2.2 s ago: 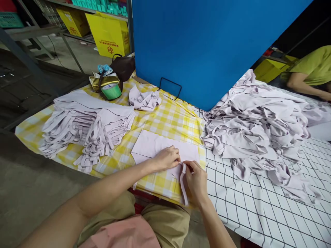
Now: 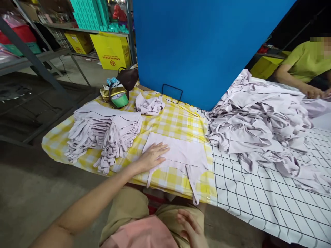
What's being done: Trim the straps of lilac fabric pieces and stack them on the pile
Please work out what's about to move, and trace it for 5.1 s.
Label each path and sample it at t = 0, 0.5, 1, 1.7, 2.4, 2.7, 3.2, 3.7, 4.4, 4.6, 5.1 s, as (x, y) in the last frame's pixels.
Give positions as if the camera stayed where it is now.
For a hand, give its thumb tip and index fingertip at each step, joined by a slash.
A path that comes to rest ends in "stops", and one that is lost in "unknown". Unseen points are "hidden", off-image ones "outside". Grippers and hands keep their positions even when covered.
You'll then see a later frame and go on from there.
right hand: (180, 214)/(178, 208) (155, 224)/(154, 224) unknown

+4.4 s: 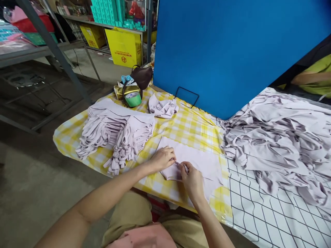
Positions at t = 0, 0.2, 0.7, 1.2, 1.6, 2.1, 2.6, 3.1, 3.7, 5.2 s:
lilac fabric piece with straps: (189, 160) (189, 158) (190, 158) (190, 159) (190, 164) (188, 163) (185, 160) (184, 160) (190, 158) (122, 120)
left hand: (175, 161)/(176, 162) (176, 160)/(176, 161) (175, 160)/(175, 162) (174, 161)/(174, 162) (169, 164)/(175, 164) (165, 154)/(170, 151) (165, 144)/(163, 144) (167, 145)/(168, 142) (171, 139)/(164, 145) (115, 113)/(119, 112)
right hand: (182, 163)/(179, 166) (181, 162)/(179, 163) (180, 163)/(179, 164) (176, 165)/(176, 165) (169, 211)/(167, 200) (185, 209)/(179, 206) (216, 160)/(217, 163) (217, 158)/(216, 160) (226, 157)/(229, 161) (124, 127)/(123, 121)

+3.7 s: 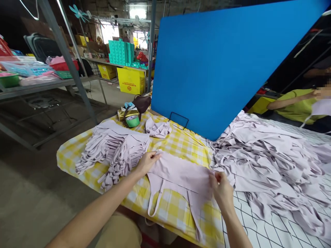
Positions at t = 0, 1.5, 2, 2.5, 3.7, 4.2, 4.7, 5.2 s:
lilac fabric piece with straps: (181, 177) (121, 139) (120, 135) (117, 134) stops
lilac fabric piece with straps: hidden hidden hidden (276, 194) (203, 205) (175, 198) stops
left hand: (161, 155)/(155, 161) (116, 132)/(120, 131) unknown
right hand: (211, 174)/(214, 178) (122, 143)/(122, 138) (123, 151)/(126, 139) (272, 186)/(264, 180) (208, 178)/(221, 197) (190, 178)/(189, 175) (182, 219)/(179, 212) (181, 209)/(172, 205)

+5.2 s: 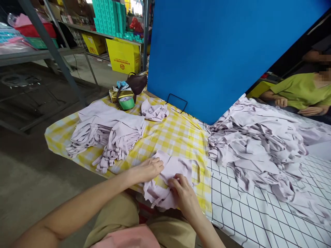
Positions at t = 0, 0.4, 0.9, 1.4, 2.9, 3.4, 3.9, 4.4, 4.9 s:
lilac fabric piece with straps: (171, 176) (172, 179) (165, 183) (167, 182) (200, 185) (217, 210) hidden (185, 182) (175, 171)
left hand: (159, 170)/(159, 172) (166, 165)/(163, 167) (169, 159)/(168, 163) (162, 145)/(161, 149) (140, 127)/(151, 129) (145, 140)/(149, 135) (54, 133)/(21, 167) (144, 142)/(139, 147) (153, 144)/(154, 141)
right hand: (176, 186)/(168, 183) (164, 201)/(157, 198) (170, 176)/(167, 180) (173, 203)/(172, 193) (266, 205)/(257, 202) unknown

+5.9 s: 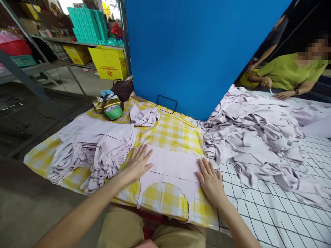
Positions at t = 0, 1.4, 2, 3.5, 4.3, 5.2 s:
lilac fabric piece with straps: (172, 167) (167, 168) (169, 169) (167, 164) (167, 163) (165, 162)
left hand: (151, 163)/(154, 151) (189, 208)/(205, 194) (217, 233)/(218, 230) (181, 175)/(182, 176) stops
right hand: (197, 171)/(197, 161) outside (221, 215)/(224, 227) (194, 180)/(190, 180) (191, 175)/(185, 174) (189, 172)/(185, 175)

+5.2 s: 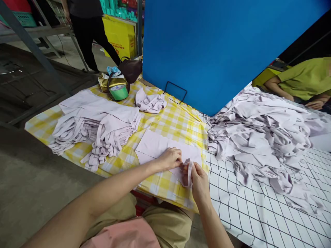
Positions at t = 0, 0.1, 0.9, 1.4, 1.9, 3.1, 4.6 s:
left hand: (182, 163)/(181, 164) (181, 163)/(180, 165) (170, 172)/(177, 164) (145, 166)/(154, 156) (146, 166)/(155, 156) (153, 171)/(156, 174) (155, 157)/(156, 157)
right hand: (189, 162)/(185, 165) (189, 163)/(186, 167) (186, 225)/(188, 214) (127, 200)/(125, 207) (156, 238)/(149, 236) (155, 169)/(156, 182) (163, 157)/(160, 160)

